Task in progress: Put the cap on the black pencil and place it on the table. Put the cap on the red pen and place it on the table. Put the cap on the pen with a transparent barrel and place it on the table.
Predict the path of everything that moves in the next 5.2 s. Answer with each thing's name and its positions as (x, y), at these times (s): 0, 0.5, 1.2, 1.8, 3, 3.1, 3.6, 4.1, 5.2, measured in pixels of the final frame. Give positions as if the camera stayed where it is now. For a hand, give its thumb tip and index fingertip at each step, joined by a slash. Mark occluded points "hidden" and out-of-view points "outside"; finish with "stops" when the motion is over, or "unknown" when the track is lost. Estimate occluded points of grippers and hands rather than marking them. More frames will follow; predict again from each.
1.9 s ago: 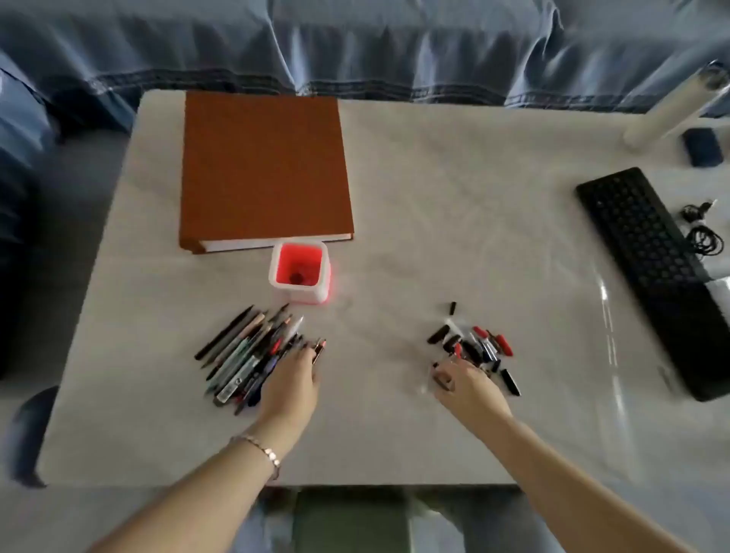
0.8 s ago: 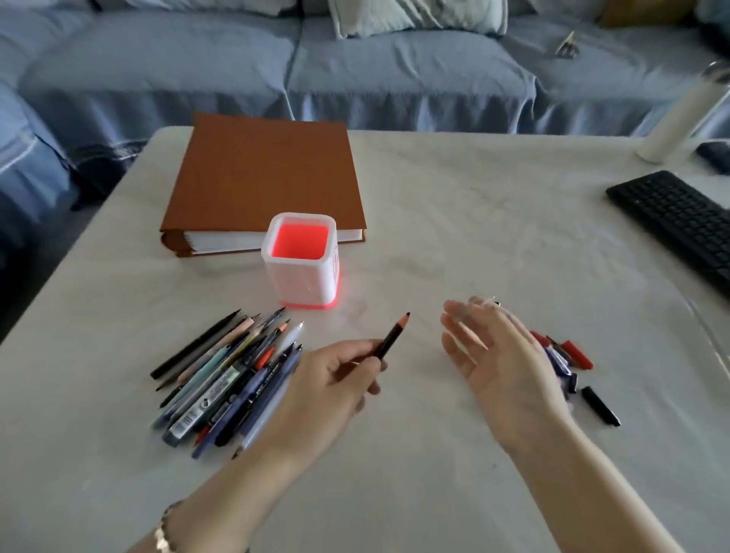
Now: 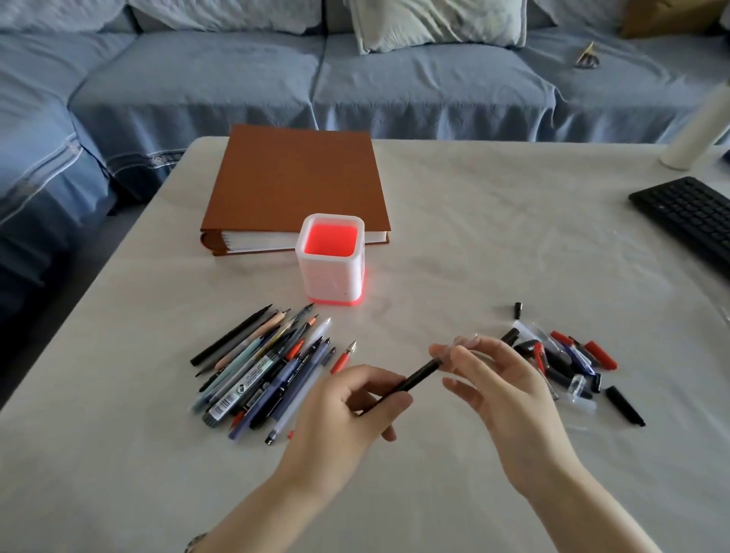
black pencil: (408, 383) (421, 404) (462, 371) stops
red pen: (339, 365) (339, 365) (354, 378) (395, 372) (430, 382) (433, 380) (430, 378) (399, 356) (399, 356)
transparent barrel pen: (300, 397) (300, 397) (300, 397) (300, 397) (300, 397) (300, 397) (321, 364) (364, 374) (402, 371)
clear pencil cap: (454, 350) (456, 377) (463, 326) stops
clear cap with red clip: (540, 358) (540, 358) (525, 353) (510, 349) (462, 353) (466, 348) (439, 319) (400, 316) (400, 316)
left hand: (409, 394)/(415, 385) (422, 412)/(424, 421) (341, 408)/(349, 382) (386, 384)/(399, 372) (417, 392)/(430, 400) (425, 388)/(430, 400) (314, 424)/(317, 409) (359, 384)/(364, 373) (399, 382)/(409, 373)
right hand: (451, 347)/(455, 344) (447, 378)/(441, 371) (502, 342)/(506, 323) (513, 334)/(516, 319) (450, 363)/(455, 328) (455, 358)/(459, 323) (425, 339)/(418, 333) (527, 391)/(519, 383) (484, 363)/(478, 342)

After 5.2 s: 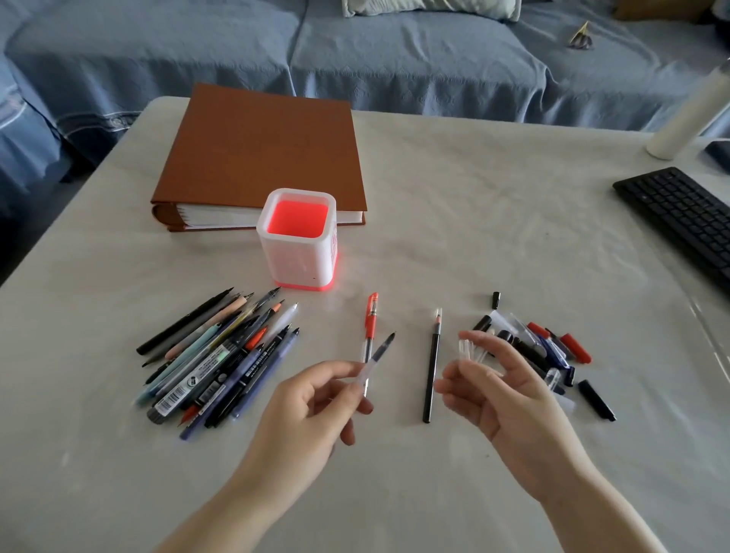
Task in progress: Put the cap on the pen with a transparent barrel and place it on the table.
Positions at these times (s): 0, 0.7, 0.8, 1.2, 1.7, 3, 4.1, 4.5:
transparent barrel pen: (365, 372) (387, 393) (387, 394) (389, 394) (395, 392) (383, 376) (403, 388) (408, 384)
clear pen cap: (465, 351) (446, 346) (445, 349) (438, 358) (431, 375) hidden hidden hidden
left hand: (364, 379)/(376, 369) (380, 404)/(399, 388) (380, 405)/(398, 387) (381, 403)/(400, 387) (390, 398)/(404, 382) (377, 380)/(387, 371) (395, 391)/(406, 387) (396, 390)/(407, 386)
right hand: (457, 360)/(452, 337) (443, 347)/(451, 329) (442, 349)/(449, 330) (436, 368)/(444, 352) (425, 371)/(441, 366) (508, 356)/(516, 331) (434, 355)/(447, 342) (450, 369)/(451, 335)

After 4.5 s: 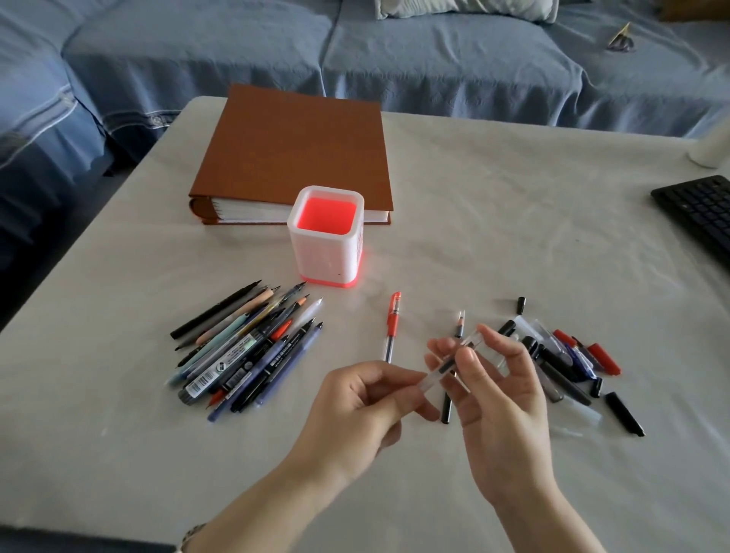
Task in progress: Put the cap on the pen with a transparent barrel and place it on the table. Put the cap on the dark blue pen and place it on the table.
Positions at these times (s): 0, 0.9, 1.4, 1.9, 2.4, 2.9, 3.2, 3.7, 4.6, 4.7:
transparent barrel pen: (430, 381) (415, 362) stops
dark blue pen: (290, 364) (310, 344) (350, 353) (365, 348) (360, 375) (347, 387) (361, 378) (373, 389) (390, 409) (394, 407)
clear pen cap: (463, 347) (424, 316) stops
frosted pen cap: (526, 327) (526, 327) (531, 325) (462, 445) (462, 445) (417, 485) (464, 377) (464, 374) (436, 396) (434, 397)
left hand: (418, 387)/(429, 383) (284, 396)/(295, 377) (348, 357)/(356, 356) (368, 351)/(384, 345) (361, 381)/(372, 372) (350, 392)/(363, 386) (364, 387)/(379, 376) (378, 400)/(399, 380) (401, 422)/(416, 406) (401, 417)/(420, 401)
right hand: (476, 366)/(476, 335) (422, 349)/(425, 325) (525, 323)/(531, 314) (523, 336)/(506, 341) (403, 467)/(399, 433) (404, 495)/(400, 473) (462, 403)/(459, 373) (463, 365)/(461, 363) (442, 382)/(432, 382) (438, 382)/(433, 381)

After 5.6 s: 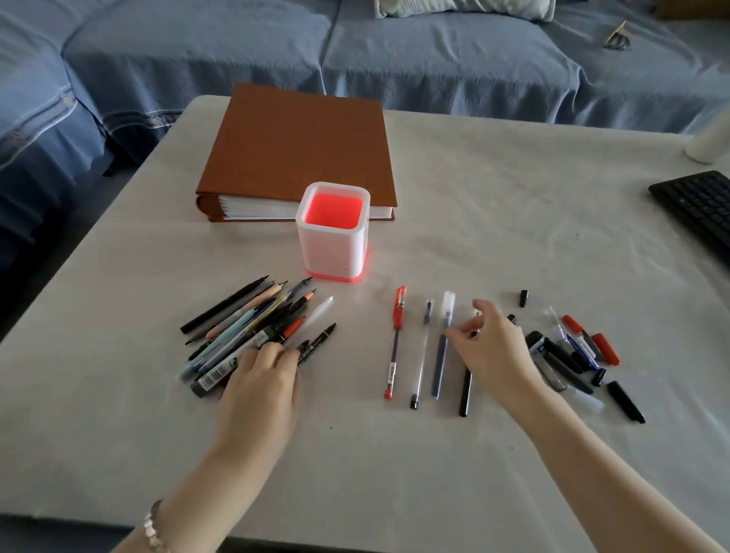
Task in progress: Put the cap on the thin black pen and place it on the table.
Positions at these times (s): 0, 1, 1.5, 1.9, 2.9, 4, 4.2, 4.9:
thin black pen: (313, 347) (382, 351) (407, 375) (423, 390) (415, 371) (421, 377) (417, 376) (434, 387)
small black cap: (524, 298) (481, 325) (458, 364) (454, 379) hidden (513, 335) (493, 345) (480, 369)
left hand: (282, 394)/(289, 369) (387, 364)/(389, 347) (408, 383)/(416, 367) (408, 398)/(421, 402) (410, 377)/(420, 379) (421, 386)/(437, 372) (418, 386)/(433, 372) (441, 402)/(444, 371)
right hand: (450, 323)/(469, 295) (472, 329)/(471, 317) (450, 368)/(449, 353) (450, 386)/(446, 369) (595, 366)/(581, 357) (527, 338)/(530, 333) (501, 343)/(502, 335) (485, 374)/(489, 364)

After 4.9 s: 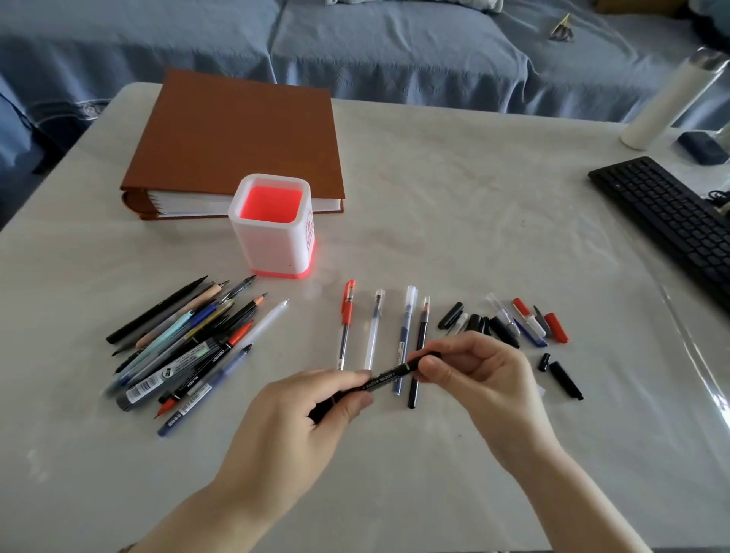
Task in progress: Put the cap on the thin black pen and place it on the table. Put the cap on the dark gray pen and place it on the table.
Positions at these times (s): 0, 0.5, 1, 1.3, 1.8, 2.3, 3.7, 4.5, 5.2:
thin black pen: (376, 382) (383, 381) (398, 364) (391, 345) stops
dark gray pen: (204, 391) (204, 391) (233, 383) (247, 379) (307, 356) (330, 361) (339, 369) (345, 368) (339, 371)
small black cap: (423, 360) (415, 366) (408, 301) (395, 296) stops
left hand: (371, 399)/(378, 366) (378, 392)/(389, 385) (247, 386)/(246, 370) (230, 414)/(229, 398) (315, 355)/(323, 351) (334, 368)/(341, 360) (345, 380)/(356, 371) (353, 381)/(363, 372) (345, 382)/(357, 370)
right hand: (420, 366)/(424, 356) (416, 362)/(420, 358) (393, 315)/(395, 302) (376, 316)/(385, 304) (490, 359)/(493, 363) (498, 367)/(496, 365) (481, 356)/(451, 331) (537, 338)/(549, 346) (541, 366)/(529, 375)

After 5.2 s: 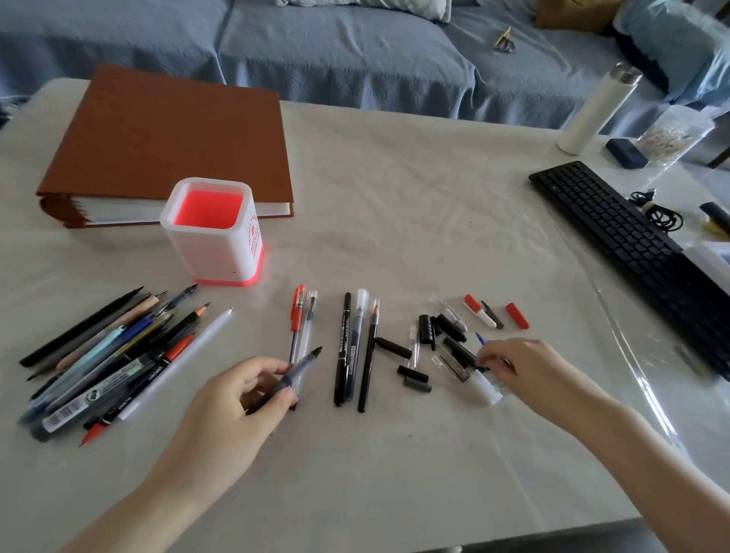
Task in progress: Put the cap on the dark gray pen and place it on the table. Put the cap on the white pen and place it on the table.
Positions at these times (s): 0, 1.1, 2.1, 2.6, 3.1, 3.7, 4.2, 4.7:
dark gray pen: (285, 380) (291, 382) (316, 373) (318, 362) stops
white pen: (176, 364) (176, 364) (176, 364) (214, 342) (284, 338) (287, 357) (282, 372) (294, 388)
frosted pen cap: (487, 388) (375, 344) (349, 333) (320, 312) stops
white pen cap: (482, 317) (482, 317) (482, 317) (482, 317) (490, 316) (386, 311) (335, 347) (341, 361)
left hand: (290, 391)/(299, 379) (295, 394)/(313, 369) (207, 372)/(208, 375) (170, 420)/(185, 387) (274, 352)/(277, 346) (295, 366)/(297, 366) (287, 384)/(299, 369) (301, 404)/(308, 398)
right hand: (486, 361)/(476, 370) (369, 347)/(358, 332) (323, 339)/(313, 354) (329, 318)/(337, 275) (494, 317)/(489, 320) (405, 310)/(388, 321) (360, 330)/(345, 351) (334, 364)/(324, 381)

